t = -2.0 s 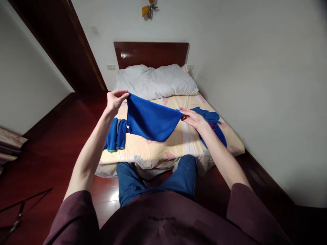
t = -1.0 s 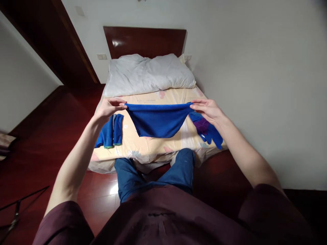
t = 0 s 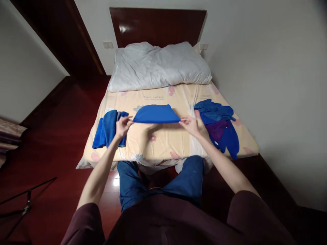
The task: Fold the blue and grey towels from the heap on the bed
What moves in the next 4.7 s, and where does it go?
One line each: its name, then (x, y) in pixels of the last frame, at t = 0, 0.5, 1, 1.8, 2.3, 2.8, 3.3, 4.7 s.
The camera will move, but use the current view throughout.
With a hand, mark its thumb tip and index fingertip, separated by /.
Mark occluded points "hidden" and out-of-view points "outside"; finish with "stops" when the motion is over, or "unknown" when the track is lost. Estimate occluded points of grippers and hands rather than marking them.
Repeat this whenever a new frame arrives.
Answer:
royal blue square towel: (156, 114) (156, 133) (156, 137) (156, 137) (156, 138) (156, 138) (156, 133) (156, 132)
left hand: (133, 121)/(131, 117) (139, 146)/(138, 147) (138, 154)/(136, 154) (142, 124)/(141, 125) (141, 119)/(140, 121) (142, 122)/(142, 122) (147, 119)/(146, 114) (153, 130)/(149, 125)
right hand: (178, 122)/(180, 119) (170, 148)/(173, 147) (174, 153)/(175, 152) (168, 125)/(169, 126) (168, 120)/(168, 122) (167, 121)/(167, 121) (164, 117)/(164, 115) (161, 130)/(164, 124)

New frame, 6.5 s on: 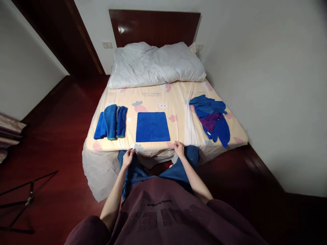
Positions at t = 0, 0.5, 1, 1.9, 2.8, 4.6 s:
left hand: (132, 151)/(134, 149) (137, 140)/(137, 141) (136, 141)/(137, 139) (138, 143)/(140, 141) (138, 140)/(139, 141) (138, 139)/(135, 137)
right hand: (174, 144)/(174, 142) (168, 138)/(169, 139) (168, 139)/(168, 139) (169, 144)/(166, 140) (169, 143)/(167, 140) (171, 135)/(170, 137)

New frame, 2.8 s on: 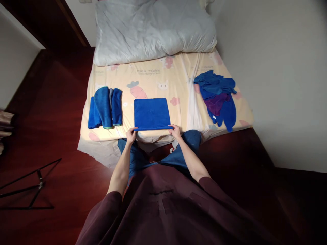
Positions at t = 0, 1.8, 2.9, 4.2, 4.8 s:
left hand: (137, 128)/(138, 129) (136, 127)/(133, 125) (138, 129)/(141, 123) (135, 127)/(135, 125) (135, 128)/(135, 126)
right hand: (170, 129)/(168, 126) (172, 122)/(172, 123) (166, 126)/(161, 122) (167, 122)/(167, 122) (168, 123)/(168, 124)

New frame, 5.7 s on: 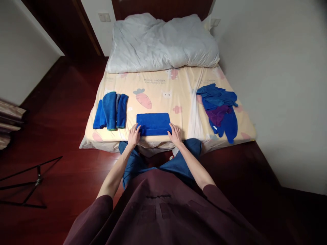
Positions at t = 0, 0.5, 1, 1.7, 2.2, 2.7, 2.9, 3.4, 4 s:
left hand: (139, 133)/(140, 125) (140, 135)/(144, 128) (139, 138)/(143, 132) (137, 142)/(143, 133) (137, 134)/(137, 133) (140, 141)/(140, 134) (144, 142)/(146, 134) (143, 137)/(146, 129) (137, 136)/(142, 130)
right hand: (169, 131)/(169, 123) (168, 135)/(165, 128) (170, 137)/(164, 132) (170, 138)/(166, 133) (168, 132)/(170, 134) (171, 137)/(171, 130) (168, 138)/(165, 132) (168, 135)/(162, 128) (171, 135)/(164, 129)

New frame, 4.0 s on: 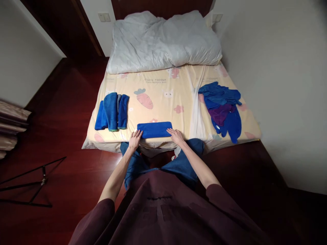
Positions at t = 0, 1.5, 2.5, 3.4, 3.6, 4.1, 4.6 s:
royal blue square towel: (155, 130) (155, 131) (156, 132) (140, 118) (136, 114) (130, 117) (129, 117)
left hand: (139, 137)/(143, 131) (148, 137)/(148, 129) (142, 131)/(141, 134) (129, 113)/(126, 112) unknown
right hand: (172, 135)/(166, 130) (162, 136)/(160, 128) (167, 133)/(166, 128) (150, 130)/(148, 127) (140, 129)/(139, 125) (131, 127)/(132, 126) (135, 129)/(138, 118)

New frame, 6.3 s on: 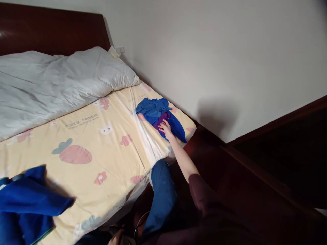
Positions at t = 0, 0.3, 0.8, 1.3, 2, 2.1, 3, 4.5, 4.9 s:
long teal-blue towel: (153, 108) (153, 108) (151, 107) (142, 97) (124, 188) (125, 190) (116, 218) (115, 216) (108, 217)
right hand: (161, 124)/(162, 120) (158, 119)/(159, 115) (159, 108)/(159, 106) (153, 34)/(151, 33) outside/(53, 230) outside/(51, 242) outside (109, 219)/(106, 219) (114, 211)/(108, 215)

